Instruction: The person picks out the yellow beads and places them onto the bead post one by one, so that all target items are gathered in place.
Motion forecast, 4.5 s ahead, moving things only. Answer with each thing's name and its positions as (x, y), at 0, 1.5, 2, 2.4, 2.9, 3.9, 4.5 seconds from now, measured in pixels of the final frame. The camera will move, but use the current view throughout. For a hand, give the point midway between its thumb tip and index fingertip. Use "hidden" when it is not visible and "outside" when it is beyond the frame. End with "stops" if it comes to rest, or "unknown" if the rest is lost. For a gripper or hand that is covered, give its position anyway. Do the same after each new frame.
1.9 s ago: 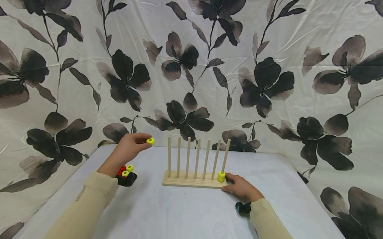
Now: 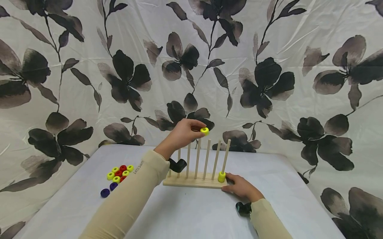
yellow bead: (205, 131) (228, 137) (230, 138) (223, 171) stops
left hand: (200, 131) (223, 136) (225, 138) (225, 139) (221, 137) (185, 136) (164, 137)

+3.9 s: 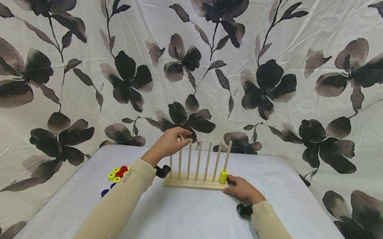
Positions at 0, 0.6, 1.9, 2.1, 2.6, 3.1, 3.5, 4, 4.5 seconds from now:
left hand: (187, 137) (165, 138) (128, 157) (123, 163) (117, 174) (115, 180) (116, 180) (115, 179) (115, 175)

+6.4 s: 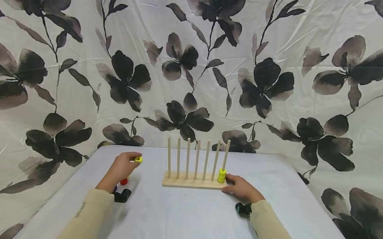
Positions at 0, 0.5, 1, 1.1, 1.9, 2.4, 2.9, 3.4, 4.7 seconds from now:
yellow bead: (139, 159) (145, 157) (149, 152) (150, 150) (161, 138) (169, 133) (182, 132) (194, 131) (222, 136)
left hand: (137, 159) (142, 155) (145, 150) (146, 149) (157, 137) (164, 132) (178, 130) (190, 131) (217, 135)

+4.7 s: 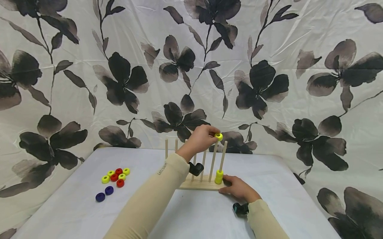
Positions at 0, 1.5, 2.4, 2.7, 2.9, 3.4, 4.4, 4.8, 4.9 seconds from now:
yellow bead: (219, 137) (220, 169) stops
left hand: (214, 136) (219, 139) (191, 134) (180, 133) (172, 133) (153, 138) (122, 155) (116, 163) (114, 165)

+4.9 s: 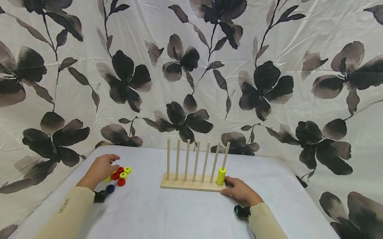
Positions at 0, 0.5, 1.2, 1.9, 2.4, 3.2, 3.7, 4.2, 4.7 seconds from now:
yellow bead: (108, 179) (108, 179) (110, 176) (110, 172) (118, 161) (135, 154) (143, 148) (152, 142) (161, 137)
left hand: (116, 164) (110, 169) (109, 173) (105, 173) (116, 163) (133, 152) (140, 146) (148, 140) (155, 136)

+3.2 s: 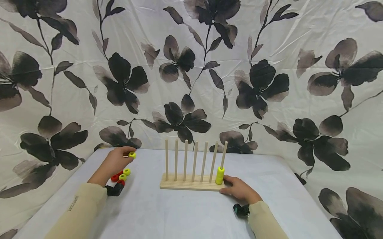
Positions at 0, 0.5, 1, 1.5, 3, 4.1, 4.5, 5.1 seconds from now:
yellow bead: (132, 155) (140, 149) (149, 142) (157, 138) (189, 133) (209, 136) (215, 138) (225, 139)
left hand: (131, 153) (138, 147) (146, 141) (153, 137) (185, 133) (205, 136) (210, 137) (220, 138)

